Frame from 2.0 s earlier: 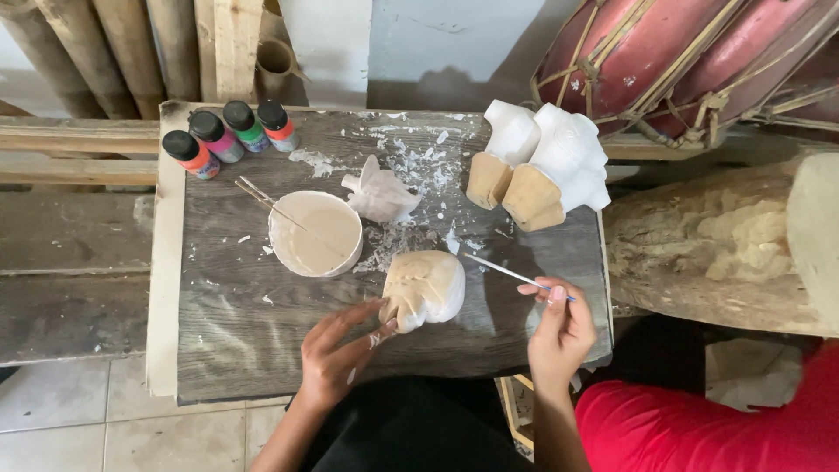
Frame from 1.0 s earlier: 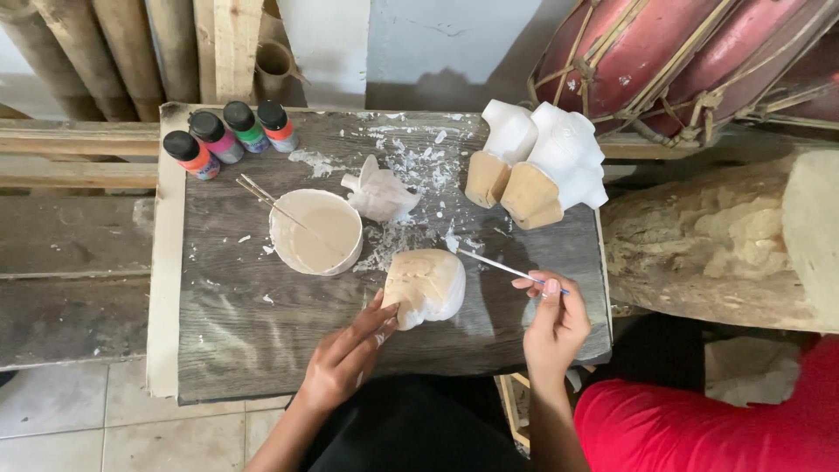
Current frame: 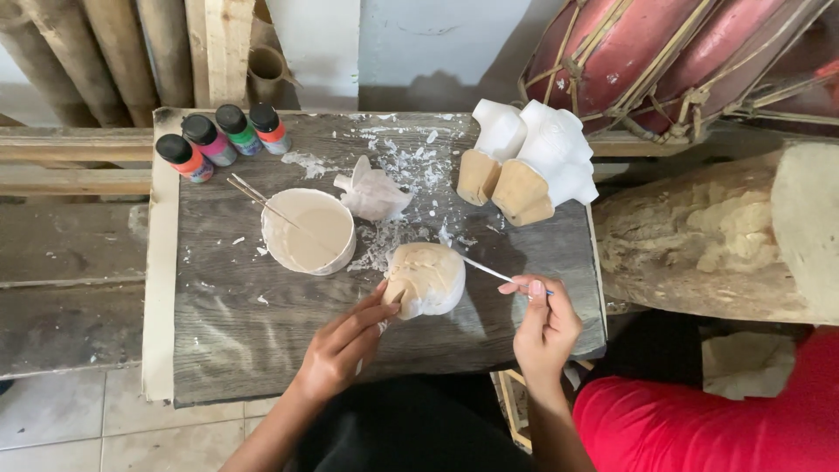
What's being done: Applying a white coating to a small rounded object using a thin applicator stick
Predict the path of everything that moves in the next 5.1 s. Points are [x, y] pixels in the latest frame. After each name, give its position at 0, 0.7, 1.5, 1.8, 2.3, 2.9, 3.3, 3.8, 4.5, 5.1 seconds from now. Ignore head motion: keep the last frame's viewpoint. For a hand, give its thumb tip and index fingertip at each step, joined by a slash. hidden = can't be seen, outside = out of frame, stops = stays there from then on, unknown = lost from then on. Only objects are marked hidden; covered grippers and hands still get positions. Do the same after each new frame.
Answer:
carved wooden head, partly white: [425, 279] [427, 249] [419, 250] [418, 254] [411, 237] stops
thin white and blue brush: [501, 275] [497, 246] [512, 247] [509, 251] [460, 238] [427, 243] [406, 245] [382, 249] [486, 245] [486, 246]
white cup of coating: [308, 231] [308, 231] [308, 231] [308, 231] [308, 231] [306, 230] [329, 245] [344, 251] [348, 248] [351, 249]
left hand: [378, 330]/[375, 335] [391, 304]/[393, 303] [389, 304]/[397, 301] [390, 302]/[396, 302] [379, 306]/[374, 311] [355, 266]/[253, 249] [368, 268]/[274, 237] [375, 284]/[307, 252] [379, 277]/[310, 244] [379, 275]/[312, 246]
right hand: [540, 285]/[516, 282] [531, 256]/[505, 256] [555, 258]/[528, 257] [553, 263]/[526, 261] [521, 246]/[492, 243] [324, 224]/[326, 228] [340, 227]/[338, 234] [396, 242]/[385, 250] [532, 225]/[513, 239] [531, 236]/[512, 246]

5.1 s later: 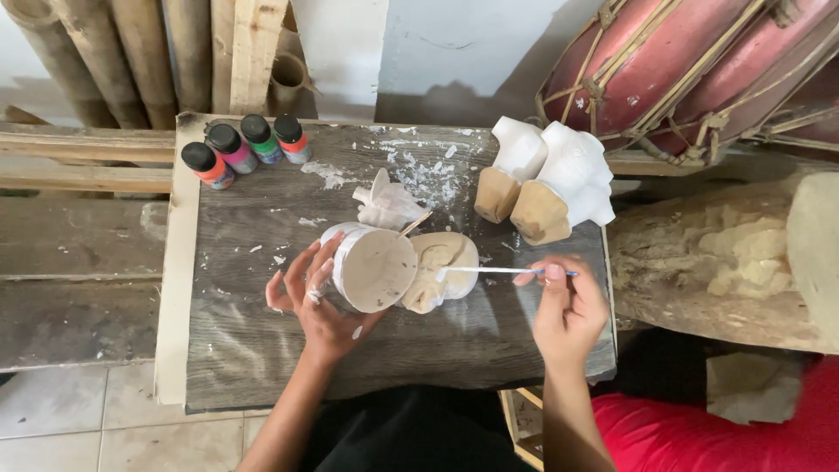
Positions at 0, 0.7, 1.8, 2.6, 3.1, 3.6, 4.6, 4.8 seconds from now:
thin white and blue brush: [506, 270] [503, 275] [500, 290] [494, 300] [465, 286] [437, 273] [497, 286] [494, 286]
white cup of coating: [371, 267] [372, 267] [373, 271] [356, 266] [374, 275] [356, 270] [337, 252] [337, 252]
left hand: [396, 293]/[333, 264] [397, 296]/[337, 267] [398, 296]/[338, 268] [370, 282]/[301, 266] [401, 300]/[337, 280] [389, 289]/[306, 266] [400, 329]/[400, 323] [397, 319]/[388, 320]
right hand: [553, 264]/[533, 272] [542, 270]/[523, 280] [543, 287]/[520, 295] [536, 302]/[518, 305] [394, 291]/[385, 287] [477, 262]/[461, 264] [546, 278]/[524, 284] [542, 276]/[520, 285]

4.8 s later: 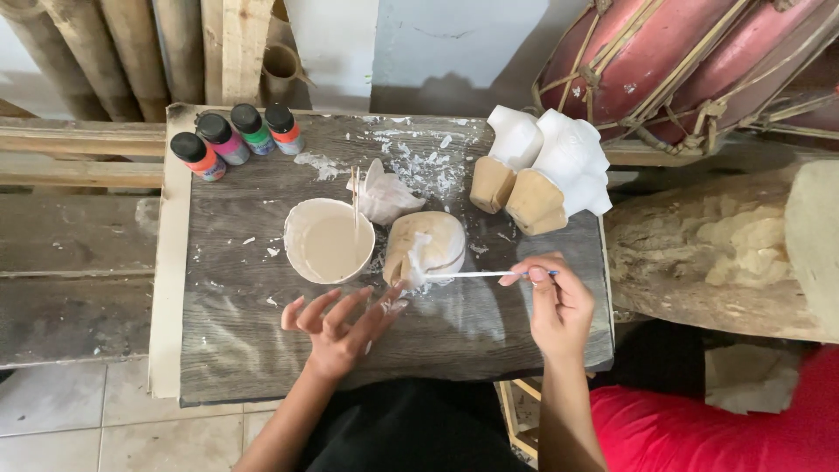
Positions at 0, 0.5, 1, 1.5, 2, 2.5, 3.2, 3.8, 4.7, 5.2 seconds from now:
carved wooden head, partly white: [425, 249] [429, 249] [427, 247] [423, 250] [425, 252] [425, 252] [425, 254] [432, 257] [434, 261] [436, 264]
thin white and blue brush: [488, 274] [483, 266] [483, 271] [478, 273] [490, 258] [494, 265] [485, 277] [474, 303] [484, 294] [488, 284]
left hand: [391, 309]/[382, 310] [392, 308]/[392, 311] [393, 304]/[396, 310] [392, 307]/[394, 312] [401, 307]/[398, 314] [399, 308]/[393, 318] [399, 312]/[397, 316] [391, 311]/[409, 306] [410, 313]/[406, 321] [406, 317]/[409, 320]
right hand: [536, 264]/[513, 273] [532, 261]/[509, 266] [530, 265]/[505, 271] [526, 263]/[503, 270] [543, 252]/[517, 260] [544, 251]/[523, 261] [534, 283]/[512, 287] [519, 320]/[493, 320] [532, 307]/[508, 305] [537, 296]/[514, 294]

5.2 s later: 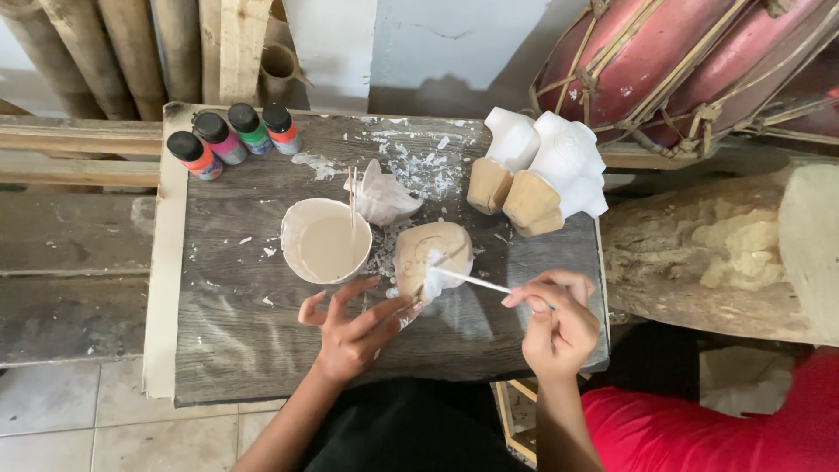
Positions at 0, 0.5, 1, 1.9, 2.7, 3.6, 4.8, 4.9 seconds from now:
thin white and blue brush: [485, 283] [490, 276] [495, 285] [485, 292] [514, 277] [509, 276] [516, 283] [511, 276]
right hand: [533, 295]/[511, 294] [535, 284]/[511, 286] [540, 290]/[515, 293] [529, 285]/[507, 291] [565, 268]/[539, 273] [559, 276]/[533, 280] [562, 282]/[539, 284] [562, 283]/[536, 283]

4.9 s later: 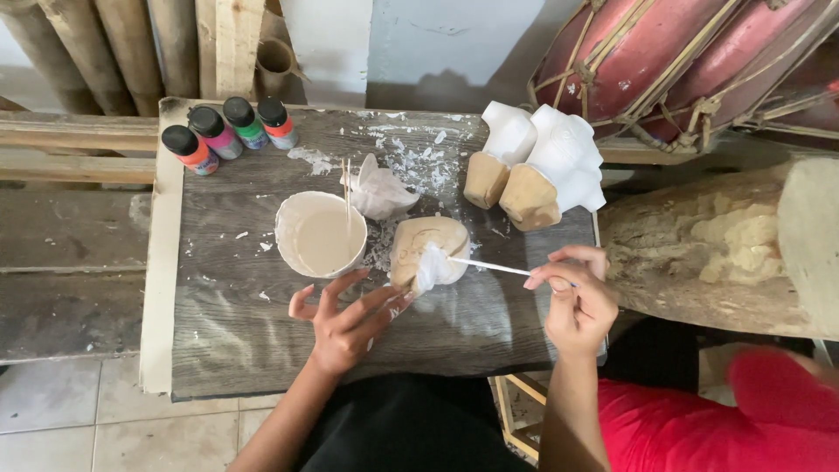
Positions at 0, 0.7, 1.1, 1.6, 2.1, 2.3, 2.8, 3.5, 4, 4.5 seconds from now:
thin white and blue brush: [506, 269] [489, 288] [500, 273] [504, 279] [496, 257] [491, 258] [504, 247] [510, 253] [505, 255] [503, 265]
right hand: [557, 275]/[531, 276] [525, 287]/[507, 289] [547, 285]/[524, 279] [547, 285]/[526, 284] [545, 262]/[518, 263] [542, 259]/[517, 268] [556, 256]/[532, 257] [569, 261]/[541, 264] [559, 263]/[534, 266] [554, 270]/[529, 269]

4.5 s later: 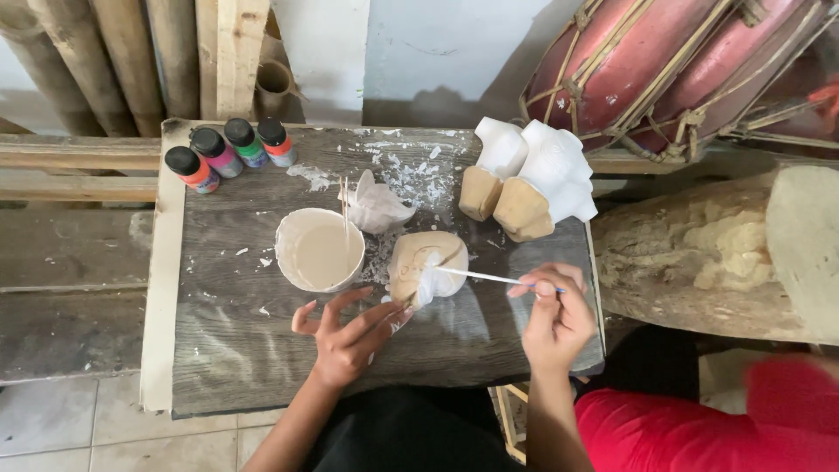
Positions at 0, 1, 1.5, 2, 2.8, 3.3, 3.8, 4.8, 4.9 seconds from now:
thin white and blue brush: [497, 278] [516, 268] [458, 248] [438, 244] [409, 240] [516, 262] [506, 272] stops
left hand: [390, 316]/[405, 315] [394, 321]/[401, 322] [392, 324]/[392, 330] [379, 325]/[380, 331] [382, 326]/[387, 327] [388, 321]/[396, 320] [391, 317]/[399, 316] stops
right hand: [546, 282]/[523, 281] [568, 269]/[543, 272] [504, 249]/[481, 249] [315, 250]/[310, 257] [450, 219]/[433, 225] [570, 255]/[550, 260] [556, 262]/[535, 269] stops

